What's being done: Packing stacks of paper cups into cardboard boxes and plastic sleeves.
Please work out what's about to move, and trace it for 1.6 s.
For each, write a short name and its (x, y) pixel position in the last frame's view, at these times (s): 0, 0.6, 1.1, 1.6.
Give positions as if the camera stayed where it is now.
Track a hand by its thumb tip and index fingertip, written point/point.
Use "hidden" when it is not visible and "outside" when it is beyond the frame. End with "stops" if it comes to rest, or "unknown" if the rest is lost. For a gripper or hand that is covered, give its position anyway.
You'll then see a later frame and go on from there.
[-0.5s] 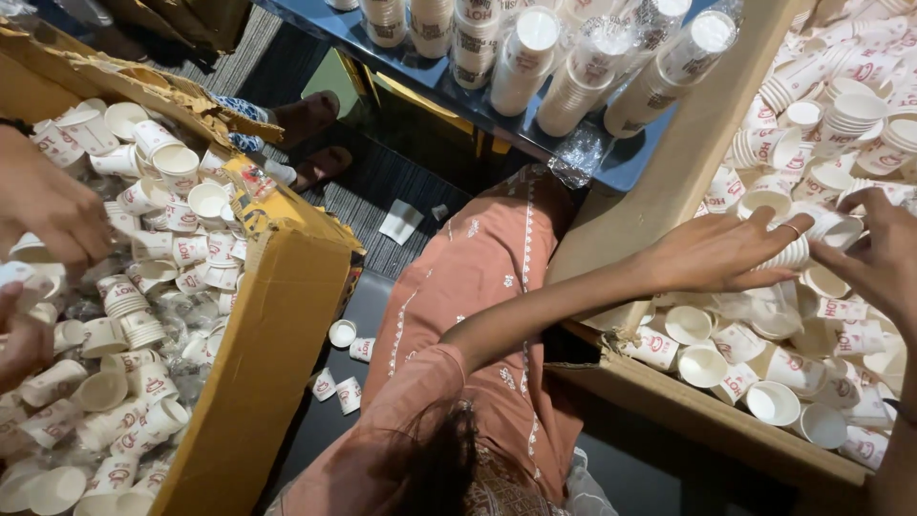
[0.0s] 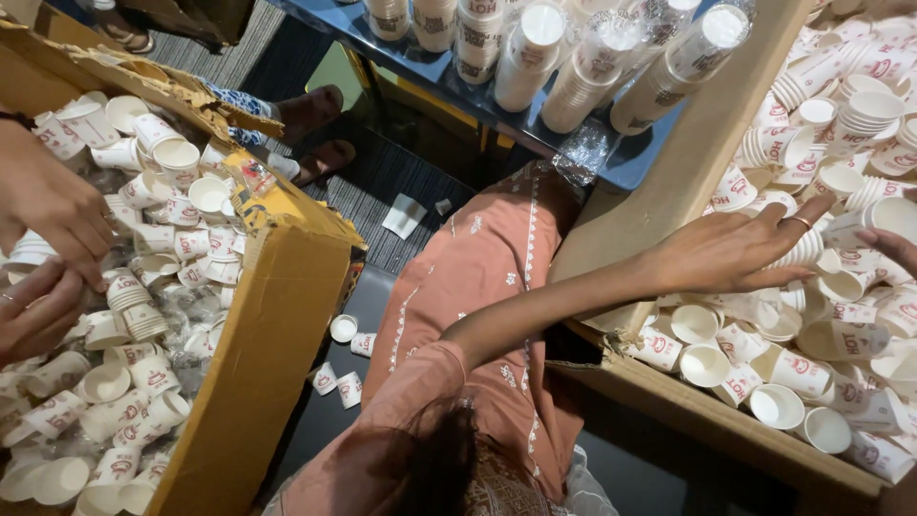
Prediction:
stack of nested white paper cups: (792, 247) (810, 255) (799, 248) (800, 247)
white paper cup with red print: (874, 224) (842, 251) hidden hidden
left hand: (808, 281)/(824, 190) (817, 287)/(854, 204) (803, 284)/(842, 222) (809, 281)/(827, 182)
right hand: (855, 277)/(844, 241) (839, 253)/(844, 213) (804, 267)/(801, 221) (849, 248)/(847, 245)

